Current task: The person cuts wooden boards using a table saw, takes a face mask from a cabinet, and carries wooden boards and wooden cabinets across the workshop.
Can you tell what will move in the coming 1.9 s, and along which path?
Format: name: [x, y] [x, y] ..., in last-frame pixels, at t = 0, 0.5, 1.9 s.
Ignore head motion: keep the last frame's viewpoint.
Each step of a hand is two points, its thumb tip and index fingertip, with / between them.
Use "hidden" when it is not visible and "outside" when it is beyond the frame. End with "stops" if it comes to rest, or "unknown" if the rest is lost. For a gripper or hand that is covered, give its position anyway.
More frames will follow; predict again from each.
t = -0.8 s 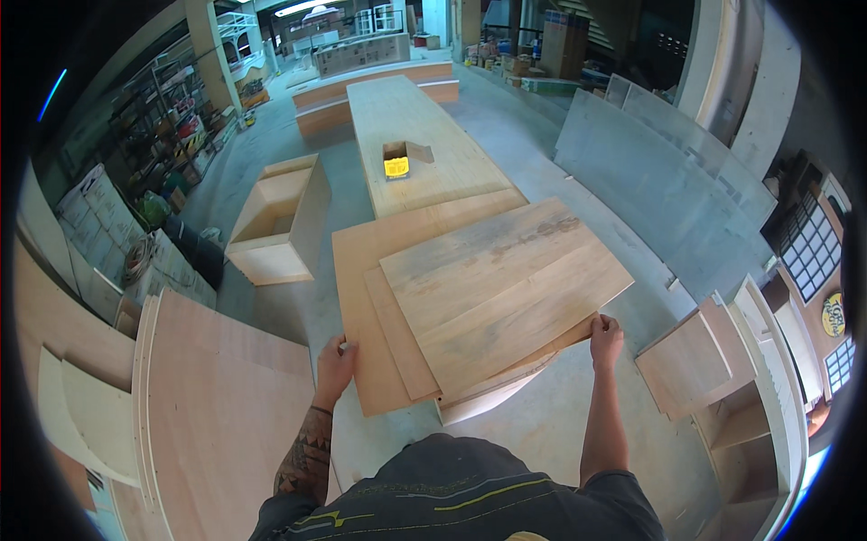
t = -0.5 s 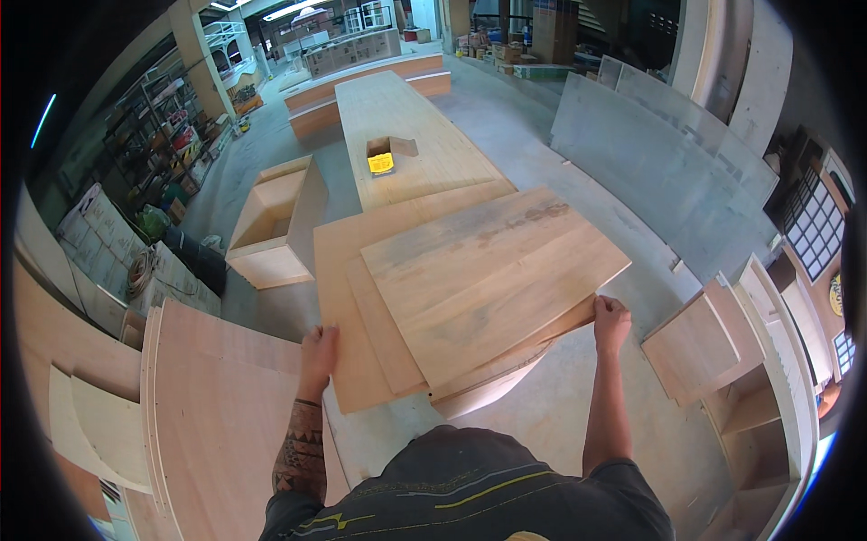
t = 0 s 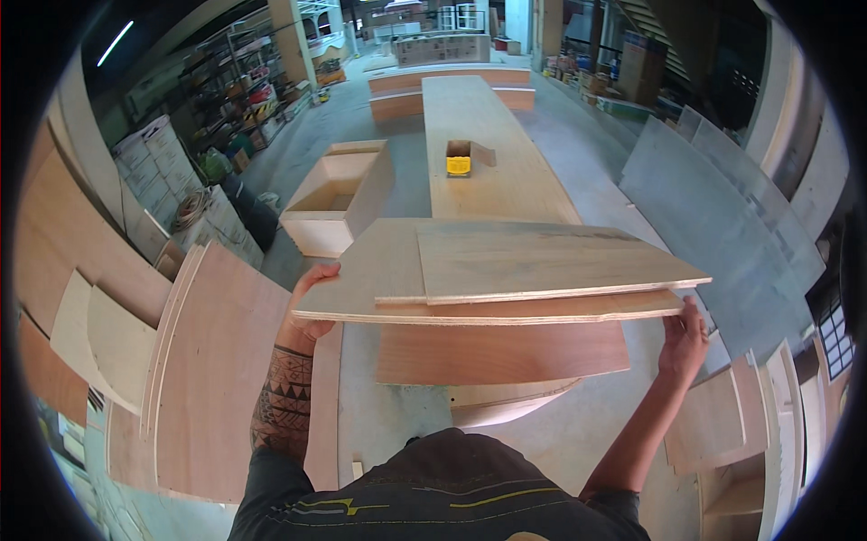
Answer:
large light plywood board: [467, 281] [433, 320] [269, 367]
plywood board with grey stains: [542, 260] [496, 257] [367, 308]
small plain plywood board: [401, 268] [372, 239] hidden
left hand: [330, 265]/[351, 267] [242, 274]/[260, 276] [199, 387]/[215, 373]
right hand: [691, 303]/[685, 303] [706, 387]/[698, 381] [418, 454]/[398, 398]

